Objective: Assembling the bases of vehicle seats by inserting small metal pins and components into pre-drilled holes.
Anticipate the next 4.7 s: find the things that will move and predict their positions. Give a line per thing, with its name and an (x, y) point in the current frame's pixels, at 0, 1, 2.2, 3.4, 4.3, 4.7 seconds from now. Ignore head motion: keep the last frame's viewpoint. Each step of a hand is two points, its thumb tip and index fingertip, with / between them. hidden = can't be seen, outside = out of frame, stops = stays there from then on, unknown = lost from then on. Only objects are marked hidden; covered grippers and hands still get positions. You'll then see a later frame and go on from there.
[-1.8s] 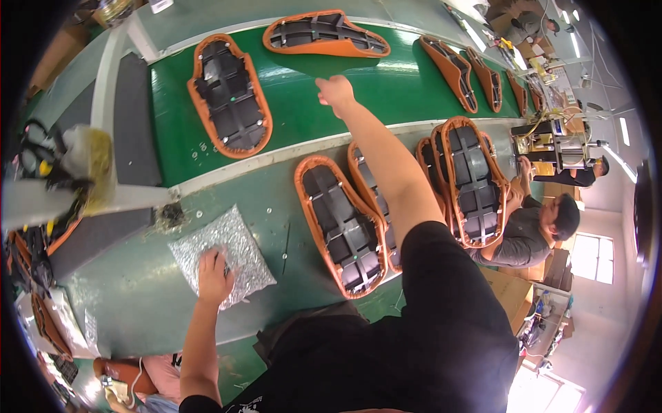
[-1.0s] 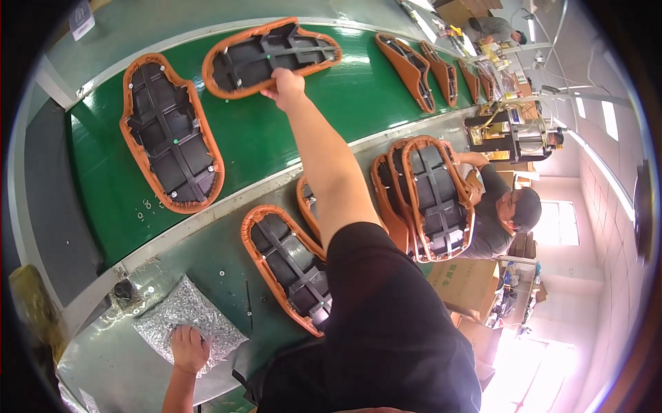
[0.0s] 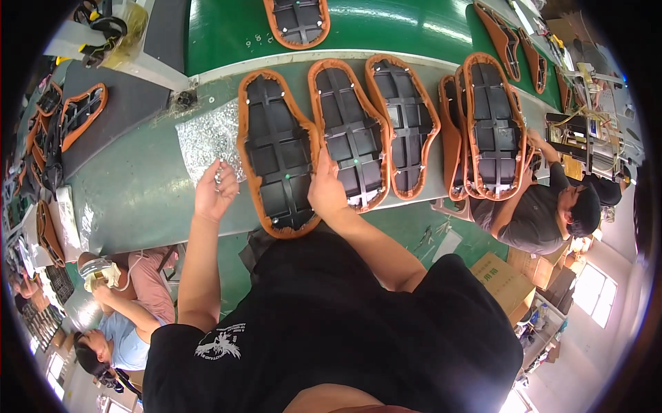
orange-trimmed black seat base: (278, 153) (281, 134) stops
handful of small metal pins: (220, 183) (261, 185) (276, 191) (259, 179) (266, 160) (281, 185)
left hand: (216, 161)/(221, 166) (263, 167)/(269, 173) (276, 178)/(282, 177) (250, 165)/(262, 163) (258, 148)/(269, 144) (281, 166)/(290, 167)
right hand: (312, 177)/(323, 150) (275, 181)/(276, 177) (265, 87)/(263, 86) (259, 154)/(254, 150) (270, 152)/(269, 149) (293, 82)/(290, 78)

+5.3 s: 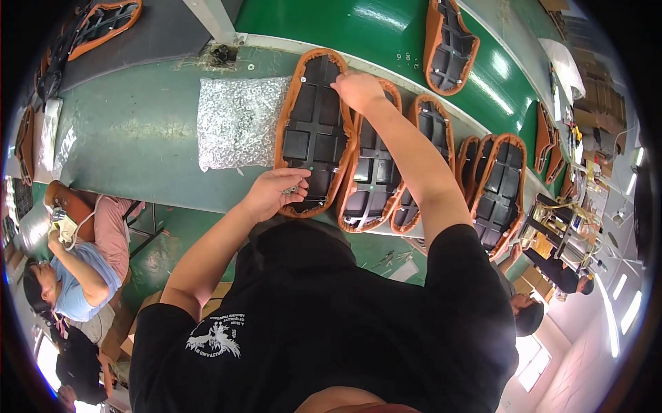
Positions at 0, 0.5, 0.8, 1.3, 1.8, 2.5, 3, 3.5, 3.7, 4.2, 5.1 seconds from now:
orange-trimmed black seat base: (450, 46) (450, 46) (450, 46) (450, 46) (450, 46) (450, 46) (450, 46) (479, 69) (485, 73) (487, 77) (489, 183)
handful of small metal pins: (291, 190) (286, 190) (288, 190) (279, 221) (273, 224) (266, 205) (266, 207) (261, 213) (261, 212) (261, 210) (284, 207)
left hand: (296, 177)/(306, 176) (290, 174)/(298, 176) (286, 172)/(298, 175) (289, 205)/(294, 208) (281, 206)/(287, 212) (276, 188)/(281, 195) (273, 190)/(278, 197) (271, 197)/(274, 205) (272, 197)/(275, 206) (272, 197)/(275, 205) (278, 187)/(288, 192)
right hand: (333, 87)/(343, 87) (346, 106)/(347, 103) (300, 191)/(300, 185) (332, 203)/(333, 197) (324, 207)/(325, 205) (315, 208)/(317, 205) (358, 186)/(356, 188) (476, 88)/(469, 100) (479, 86)/(473, 99) (488, 85)/(486, 93) (290, 219)/(289, 215)

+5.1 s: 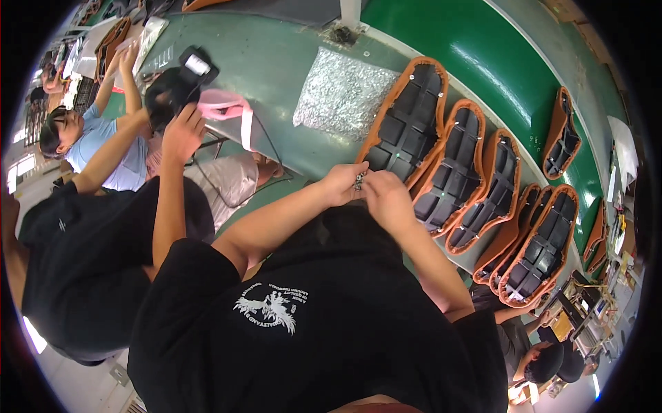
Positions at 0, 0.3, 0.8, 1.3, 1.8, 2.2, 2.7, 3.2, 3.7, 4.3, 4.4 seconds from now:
orange-trimmed black seat base: (408, 126) (408, 126) (408, 126) (408, 126) (408, 126) (408, 126) (401, 132) (421, 84) (474, 32) stops
orange-trimmed black seat base: (451, 168) (451, 168) (451, 168) (451, 168) (451, 168) (451, 168) (451, 168) (451, 168) (451, 168) (416, 149) (411, 146)
handful of small metal pins: (359, 182) (338, 194) (330, 193) (330, 186) (332, 184) (334, 186) (328, 179) (322, 171) (332, 153) (340, 175) (341, 176)
left hand: (361, 162)/(368, 170) (343, 178)/(347, 190) (335, 177)/(339, 188) (337, 172)/(339, 184) (339, 171)/(341, 181) (339, 172)/(341, 183) (335, 167)/(337, 177) (328, 158)/(331, 169) (340, 140)/(342, 150) (350, 163)/(350, 173) (352, 163)/(352, 173)
right hand: (367, 187)/(368, 183) (377, 182)/(375, 176) (360, 187)/(359, 182) (361, 186)/(361, 181) (361, 182)/(363, 179) (361, 178)/(365, 178) (375, 201)/(371, 205) (394, 143)/(390, 144) (437, 100)/(440, 95) (439, 167)/(452, 173) (431, 163)/(447, 170)

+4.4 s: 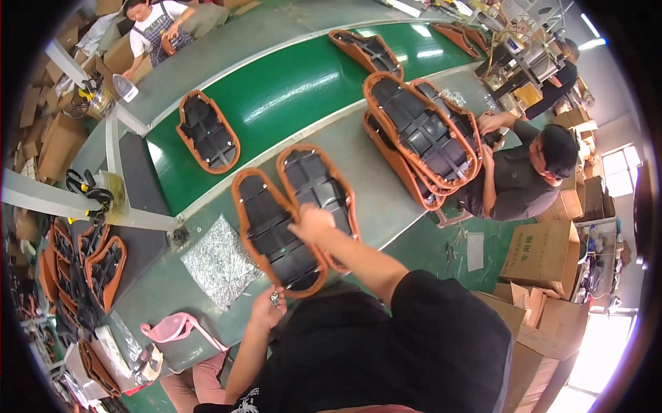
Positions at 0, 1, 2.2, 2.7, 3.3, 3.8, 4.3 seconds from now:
handful of small metal pins: (275, 299) (271, 264) (262, 273) (274, 268) (273, 273) (272, 275) (264, 273)
left hand: (270, 286)/(278, 290) (262, 253)/(267, 252) (256, 258)/(265, 257) (270, 257)/(276, 255) (269, 259)/(273, 256) (276, 271)/(277, 263) (255, 258)/(263, 260)
right hand: (294, 226)/(308, 211) (265, 267)/(264, 266) (242, 200)/(242, 197) (251, 198)/(246, 199) (249, 196)/(248, 196) (240, 200)/(251, 193) (253, 236)/(251, 235)

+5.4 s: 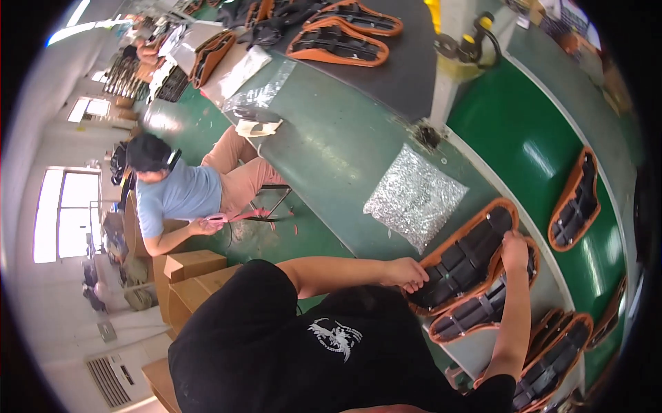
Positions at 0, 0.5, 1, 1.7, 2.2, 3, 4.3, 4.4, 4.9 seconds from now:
handful of small metal pins: (414, 283) (415, 281) (411, 286) (392, 293) (387, 295) (387, 296) hidden hidden hidden
left hand: (423, 282)/(426, 283) (425, 279)/(427, 282) (424, 279)/(426, 284) (408, 289)/(408, 293) (403, 291)/(404, 294) (402, 293)/(400, 298) (255, 345)/(247, 347) (258, 346)/(250, 348) (246, 404)/(239, 403)
right hand: (506, 243)/(506, 239) (505, 238)/(509, 238) (430, 286)/(433, 278) (432, 312)/(436, 308) (429, 310)/(430, 310) (414, 311)/(418, 307) (412, 281)/(415, 279) (411, 278)/(417, 278) (416, 292)/(418, 289)

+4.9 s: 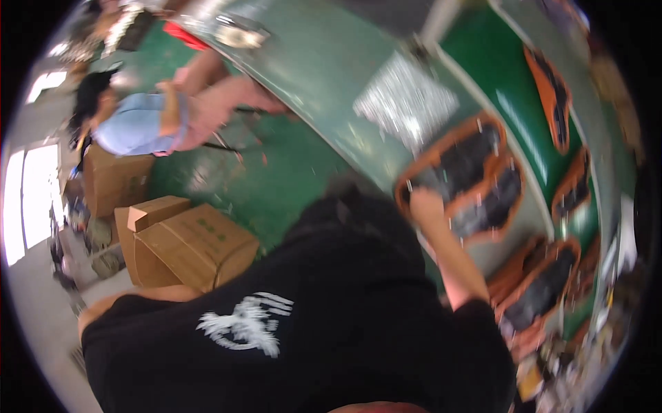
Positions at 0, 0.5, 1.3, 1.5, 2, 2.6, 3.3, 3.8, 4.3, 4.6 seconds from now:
orange-trimmed black seat base: (453, 165) (455, 167) (499, 90) (525, 75) stops
orange-trimmed black seat base: (549, 98) (549, 98) (549, 98) (549, 98) (560, 108) (566, 111) (448, 158) (455, 156) stops
handful of small metal pins: hidden hidden hidden hidden hidden hidden (389, 170) (411, 189) (410, 168) (416, 170)
left hand: (238, 353)/(230, 353) (195, 354)/(186, 352) (213, 209)/(205, 205) (230, 192)/(222, 188) (292, 169)/(282, 169) (355, 171)/(350, 177) (400, 157)/(402, 169) (424, 172)/(426, 181) (421, 160)/(424, 165) (426, 159)/(427, 166)
right hand: (413, 197)/(413, 195) (417, 213)/(412, 222) (485, 135)/(483, 138) (524, 123)/(522, 125) (551, 121)/(559, 118) (558, 143)/(561, 142) (465, 175)/(464, 166) (422, 191)/(422, 187) (474, 144)/(476, 138) (457, 125)/(455, 124)

